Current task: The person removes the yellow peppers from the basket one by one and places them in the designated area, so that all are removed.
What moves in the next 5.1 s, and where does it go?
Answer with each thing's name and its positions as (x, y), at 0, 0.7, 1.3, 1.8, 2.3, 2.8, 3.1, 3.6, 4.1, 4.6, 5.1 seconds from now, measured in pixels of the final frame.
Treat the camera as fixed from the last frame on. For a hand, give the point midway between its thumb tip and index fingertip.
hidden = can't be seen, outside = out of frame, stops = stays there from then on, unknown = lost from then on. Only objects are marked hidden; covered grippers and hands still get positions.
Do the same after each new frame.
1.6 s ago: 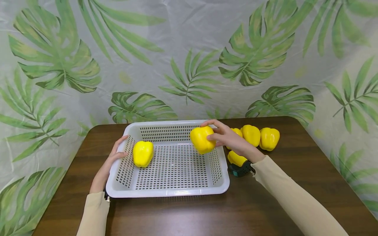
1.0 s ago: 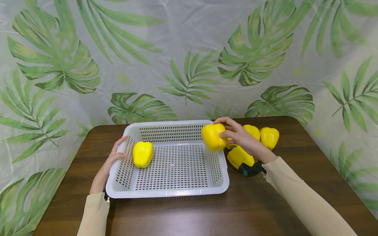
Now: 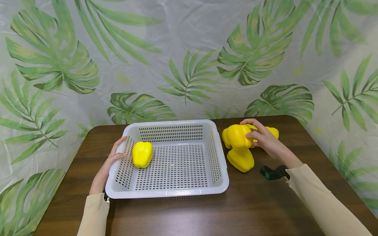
yellow bell pepper: (239, 137) (254, 139) (261, 147) (261, 151) (261, 158) stops
right hand: (245, 129) (260, 131) (265, 138) (265, 143) (265, 149) (262, 150) (262, 150) (264, 148) (265, 140) (253, 134) (236, 130)

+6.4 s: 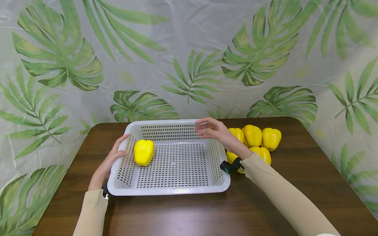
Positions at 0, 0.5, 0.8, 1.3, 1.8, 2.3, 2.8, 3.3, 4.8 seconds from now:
yellow bell pepper: (144, 153) (144, 153) (144, 153) (144, 153) (144, 153) (144, 153) (143, 152) (144, 152) (158, 147)
right hand: (201, 126) (186, 131) (177, 136) (165, 142) (157, 145) (153, 146) (149, 147) (148, 148) (162, 142)

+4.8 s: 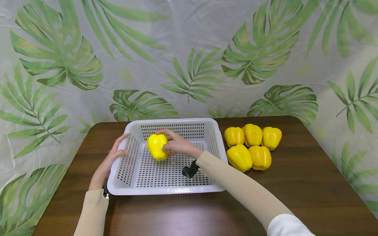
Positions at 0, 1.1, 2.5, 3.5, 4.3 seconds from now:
yellow bell pepper: (158, 146) (173, 141) (201, 138) (227, 135) (239, 139)
right hand: (162, 141) (178, 135) (208, 131) (234, 129) (247, 133)

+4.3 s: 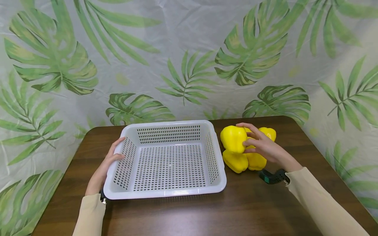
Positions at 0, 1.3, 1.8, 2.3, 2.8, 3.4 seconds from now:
yellow bell pepper: (234, 140) (264, 145) (275, 147) (278, 156) stops
right hand: (241, 133) (271, 137) (282, 138) (282, 147) stops

